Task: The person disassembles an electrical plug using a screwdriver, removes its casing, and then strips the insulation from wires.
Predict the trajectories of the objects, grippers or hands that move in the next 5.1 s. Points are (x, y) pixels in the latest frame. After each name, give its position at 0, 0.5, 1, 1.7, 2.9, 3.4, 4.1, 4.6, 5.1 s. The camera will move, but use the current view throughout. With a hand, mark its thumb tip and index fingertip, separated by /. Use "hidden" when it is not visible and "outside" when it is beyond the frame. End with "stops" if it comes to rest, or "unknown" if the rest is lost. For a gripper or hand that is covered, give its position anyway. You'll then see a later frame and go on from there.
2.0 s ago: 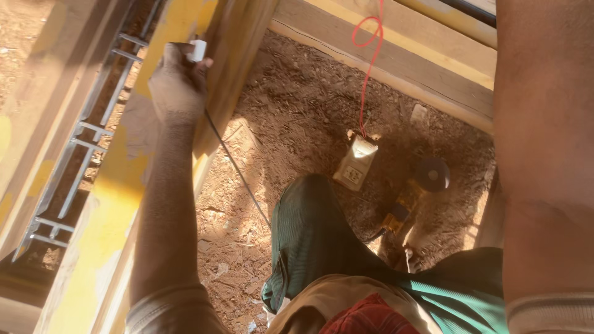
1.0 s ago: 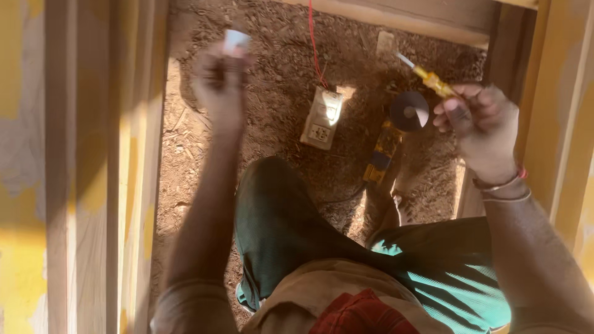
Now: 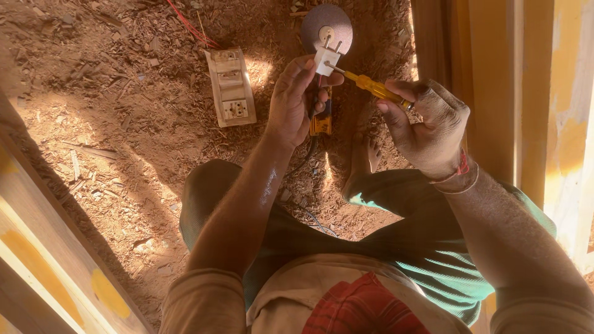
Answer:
white two-pin plug casing: (326, 61) (328, 62) (331, 65) (328, 66) (321, 75) (324, 77) (323, 77) (328, 83) (341, 94)
yellow screwdriver: (373, 86) (377, 87) (374, 89) (368, 91) (361, 93) (361, 98) (363, 94) (367, 96) (390, 87)
black power cord with red pin holder: (314, 100) (317, 99) (317, 101) hidden hidden hidden hidden (315, 110) (325, 128)
left hand: (311, 62)/(323, 60) (314, 64)/(324, 60) (317, 64)/(325, 70) (317, 66)/(321, 74) (309, 74)/(311, 82) (312, 73)/(312, 85) (314, 76)/(317, 82) (319, 78)/(321, 85) (329, 88)/(338, 92)
right hand: (380, 101)/(393, 88) (383, 99)/(395, 88) (377, 99)/(384, 86) (371, 103)/(377, 91) (365, 108)/(366, 90) (366, 118)/(366, 93) (362, 106)/(369, 93) (367, 101)/(373, 84) (380, 94)/(409, 71)

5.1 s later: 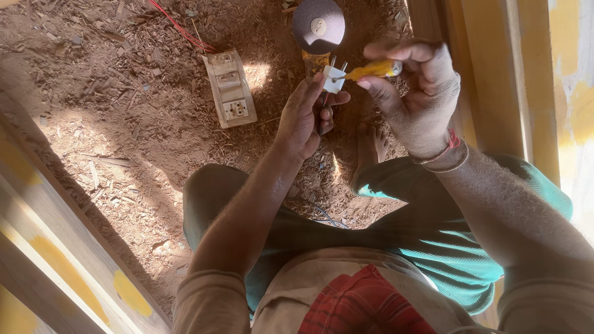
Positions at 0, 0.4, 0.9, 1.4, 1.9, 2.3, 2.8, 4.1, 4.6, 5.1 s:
white two-pin plug casing: (333, 80) (335, 81) (340, 84) (342, 85) stops
yellow screwdriver: (373, 70) (369, 63) (381, 75) (376, 63) (383, 56) (394, 49) (384, 49) (391, 80) (385, 73) (371, 99)
black power cord with red pin holder: (320, 117) (321, 118) (325, 120) (329, 123) stops
left hand: (318, 76)/(330, 78) (320, 77)/(331, 81) (324, 80)/(335, 83) (328, 82)/(337, 88) (328, 82)/(341, 86) (329, 82)/(339, 88) stops
right hand: (364, 78)/(391, 50) (374, 69)/(387, 34) (344, 85)/(353, 67) (346, 86)/(350, 72) (350, 86)/(355, 68) (352, 88)/(360, 61) (356, 86)/(359, 59) (355, 89)/(366, 60) (356, 95)/(367, 64) (354, 99)/(367, 65)

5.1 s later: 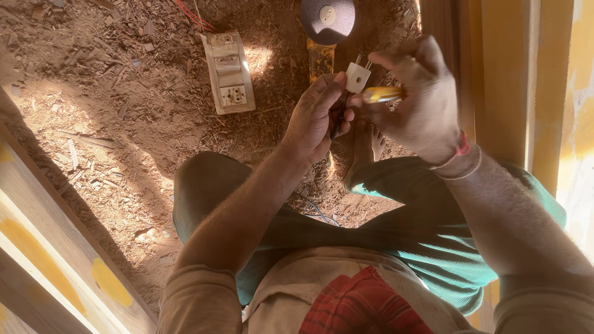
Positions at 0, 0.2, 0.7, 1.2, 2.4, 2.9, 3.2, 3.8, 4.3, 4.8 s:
white two-pin plug casing: (357, 78) (361, 78) (359, 78) (362, 79) (359, 72) (354, 79) (357, 76) (335, 65) (339, 68) (340, 68)
yellow screwdriver: (384, 95) (378, 99) (371, 105) (372, 103) (420, 66) (414, 69) (416, 66) (413, 51) (402, 69) (399, 70)
black power cord with red pin holder: (339, 117) (339, 118) (340, 120) (344, 122) (254, 130) (249, 131) (250, 130) (320, 108) stops
left hand: (340, 75)/(349, 83) (343, 77)/(351, 85) (343, 78)/(352, 84) (343, 82)/(357, 83) (357, 87)/(353, 75) (361, 98)/(348, 66) (358, 99)/(352, 74) (316, 66)/(329, 65) (318, 67)/(334, 69) (321, 68)/(336, 70)
right hand: (366, 93)/(385, 58) (361, 96)/(372, 64) (359, 98)/(371, 63) (375, 95)/(374, 68) (379, 78)/(373, 56) (380, 81)/(365, 73) (381, 76)/(369, 69) (401, 71)/(426, 38) (391, 78)/(417, 51) (386, 80)/(417, 55)

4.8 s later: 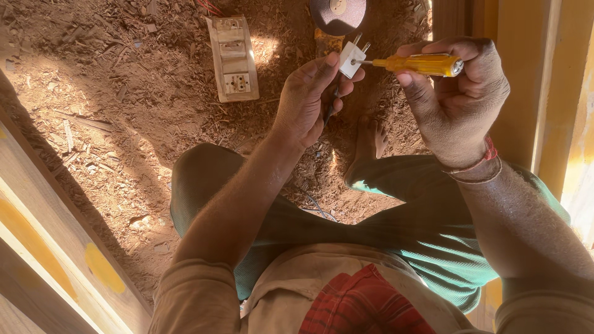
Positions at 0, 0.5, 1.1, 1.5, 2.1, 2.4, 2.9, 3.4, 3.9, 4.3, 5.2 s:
white two-pin plug casing: (351, 60) (353, 62) (350, 70) (348, 65) (360, 75) (364, 73) stops
yellow screwdriver: (416, 64) (412, 64) (408, 59) (408, 48) (420, 58) (432, 57) (440, 60) (423, 55) (431, 75) (427, 81) (443, 75)
black power cord with red pin holder: (330, 104) (332, 106) (330, 112) (330, 112) (340, 117) (343, 117) stops
left hand: (332, 59)/(346, 62) (335, 61)/(348, 65) (333, 62)/(348, 67) (332, 64)/(346, 69) (343, 69)/(354, 77) stops
right hand: (402, 74)/(436, 49) (412, 78)/(437, 44) (421, 61)/(436, 38) (418, 64)/(433, 39) (378, 76)/(399, 44) (375, 75)/(395, 44) (380, 77)/(398, 57) (383, 77)/(398, 54) (384, 81)/(409, 63) (382, 80)/(407, 66) (385, 79)/(407, 50)

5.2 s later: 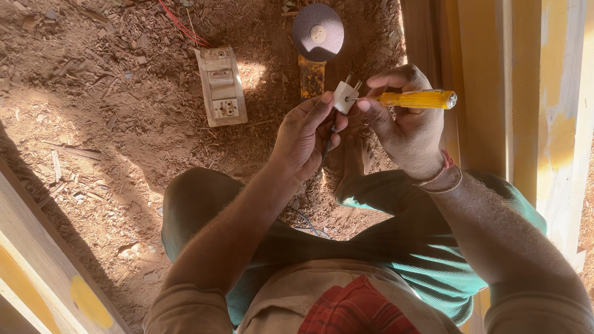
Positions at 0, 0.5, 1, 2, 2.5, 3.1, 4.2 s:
yellow screwdriver: (412, 99) (415, 102) (372, 109) (401, 78) (393, 81) (383, 84) (377, 87)
black power cord with red pin holder: (329, 136) (330, 140) (332, 136) (252, 142) (246, 141) (319, 122) (329, 130)
left hand: (327, 95)/(339, 102) (327, 96)/(342, 102) (326, 98)/(340, 95) (349, 108)/(344, 92) (348, 115)/(338, 84) (343, 109)/(330, 79) (335, 93)/(343, 101)
right hand: (362, 104)/(379, 79) (362, 101)/(380, 79) (352, 112)/(365, 84) (369, 96)/(356, 83) (367, 98)/(352, 94) (354, 106)/(343, 94) (352, 116)/(349, 100)

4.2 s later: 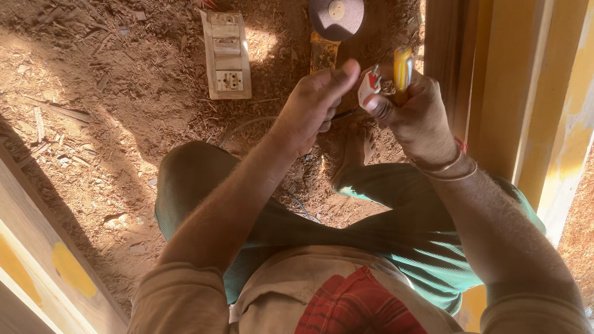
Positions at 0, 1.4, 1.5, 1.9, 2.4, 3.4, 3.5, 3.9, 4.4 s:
white two-pin plug casing: (368, 88) (353, 87) (351, 83) (339, 87) (336, 79) (353, 80) (355, 80) (353, 79) (324, 65)
yellow screwdriver: (402, 73) (392, 98) (404, 93) (397, 79) (394, 69) (388, 80) (383, 82) (369, 96) (373, 96)
white plug cover half: hidden (368, 93) (375, 88) (367, 83) (367, 70) (368, 79) (366, 82) (362, 80) (369, 77)
black power cord with red pin holder: (343, 114) (337, 122) (341, 120) (345, 130) (349, 124) (352, 134) (353, 134) (351, 133) (302, 146)
left hand: (359, 74)/(361, 85) (345, 77)/(358, 83) (338, 72)/(355, 77) (332, 68)/(348, 87) (323, 62)/(343, 86) (339, 73)/(363, 82) (343, 77)/(361, 82) (343, 76)/(360, 91) (336, 72)/(319, 46)
right hand: (372, 101)/(368, 84) (360, 112)/(371, 79) (366, 107)/(376, 72) (372, 98)/(363, 72) (374, 86)/(361, 60) (371, 92)/(370, 60) (372, 92)/(370, 65) (370, 102)/(365, 70) (380, 92)/(374, 64)

